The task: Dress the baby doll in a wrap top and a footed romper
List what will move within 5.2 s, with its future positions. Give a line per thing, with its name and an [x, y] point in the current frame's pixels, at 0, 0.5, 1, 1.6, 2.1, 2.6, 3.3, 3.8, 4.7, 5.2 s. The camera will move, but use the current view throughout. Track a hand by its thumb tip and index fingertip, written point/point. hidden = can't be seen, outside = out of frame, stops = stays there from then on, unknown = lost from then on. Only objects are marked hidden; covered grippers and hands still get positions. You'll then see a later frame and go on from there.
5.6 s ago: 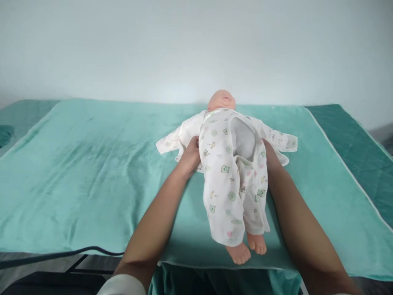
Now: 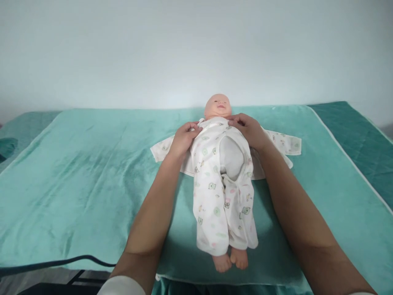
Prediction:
white printed baby pants: [223, 184] [223, 182] [227, 205] [223, 197] [221, 221] [224, 200] [229, 216] [231, 221] stops
right hand: [230, 122]/[235, 128] [242, 129]/[239, 126] [240, 245]/[237, 244] [225, 251]/[218, 246] [227, 294]/outside [251, 247]/[247, 236] [266, 294]/[252, 293] [231, 208]/[231, 180] [242, 183]/[237, 173] [236, 191]/[234, 188]

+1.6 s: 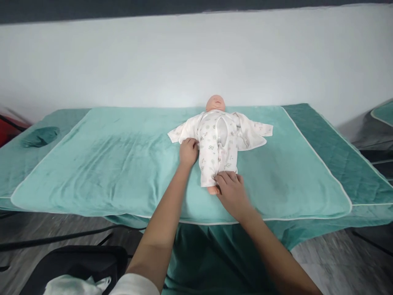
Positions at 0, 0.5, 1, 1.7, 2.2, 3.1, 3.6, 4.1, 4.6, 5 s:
left hand: [195, 145]/[199, 144] [194, 145]/[199, 143] [193, 145]/[198, 143] [193, 145]/[199, 143] [193, 145]/[198, 143] [207, 151]/[210, 147] [206, 147]/[207, 144] [196, 157]/[200, 160] [188, 151]/[193, 150] [184, 149]/[185, 145]
right hand: [220, 186]/[215, 183] [220, 193]/[215, 192] [236, 185]/[233, 176] [241, 196]/[233, 190] [223, 155]/[222, 140] [231, 152]/[228, 147] [228, 158]/[226, 157] [232, 160]/[233, 161] [256, 144]/[262, 140] [252, 129]/[255, 133]

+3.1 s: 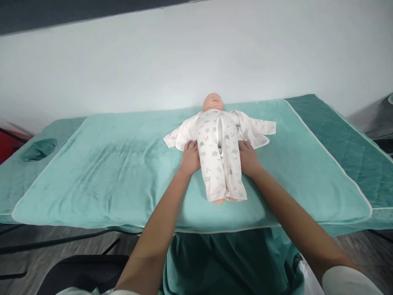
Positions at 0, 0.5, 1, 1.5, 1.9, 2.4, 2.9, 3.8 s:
white printed long-sleeved baby top: [217, 128] [218, 129] [217, 131] [217, 132] [216, 132] [215, 134] [212, 134] [215, 139]
left hand: [205, 155]/[208, 150] [204, 151]/[204, 147] [194, 162]/[198, 166] [185, 157]/[190, 155] [181, 155]/[182, 150] [182, 152]/[179, 152] [186, 144]/[183, 151] [209, 111]/[213, 108]
right hand: [231, 155]/[228, 149] [228, 161]/[226, 161] [233, 163]/[234, 164] [258, 145]/[264, 140] [252, 131]/[256, 135] [233, 130]/[235, 135] [215, 117]/[219, 121] [215, 107]/[217, 114]

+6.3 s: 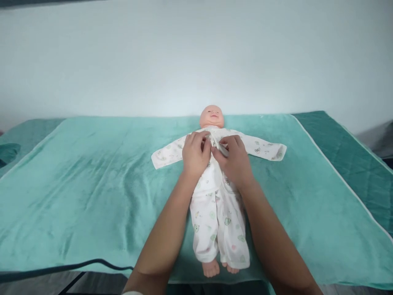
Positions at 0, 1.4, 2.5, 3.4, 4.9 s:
left hand: [207, 139]/[210, 136] [212, 143]/[215, 146] [217, 162]/[214, 164] [217, 160]/[214, 157] [215, 159]/[215, 154]
right hand: [215, 147]/[219, 143] [214, 148]/[216, 145] [220, 154]/[230, 166] [218, 147]/[221, 160] [217, 154]/[217, 150]

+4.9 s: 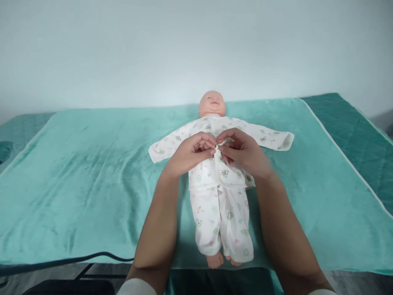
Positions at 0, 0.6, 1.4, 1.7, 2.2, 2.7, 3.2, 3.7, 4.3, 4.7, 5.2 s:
left hand: [217, 151]/[216, 146] [214, 147]/[213, 145] [212, 136]/[217, 124] [212, 135]/[217, 119] [211, 132]/[215, 120] [169, 157]/[166, 143] [152, 159]/[152, 153] [147, 163]/[148, 153] [147, 165]/[152, 158] stops
right hand: [218, 147]/[218, 142] [235, 132]/[245, 145] [232, 130]/[229, 127] [218, 136]/[214, 123] [215, 130]/[211, 123] [256, 142]/[261, 130] [271, 156]/[281, 144] [271, 159]/[278, 146] [260, 232]/[257, 214] [222, 249]/[218, 247] [227, 269]/[221, 273]

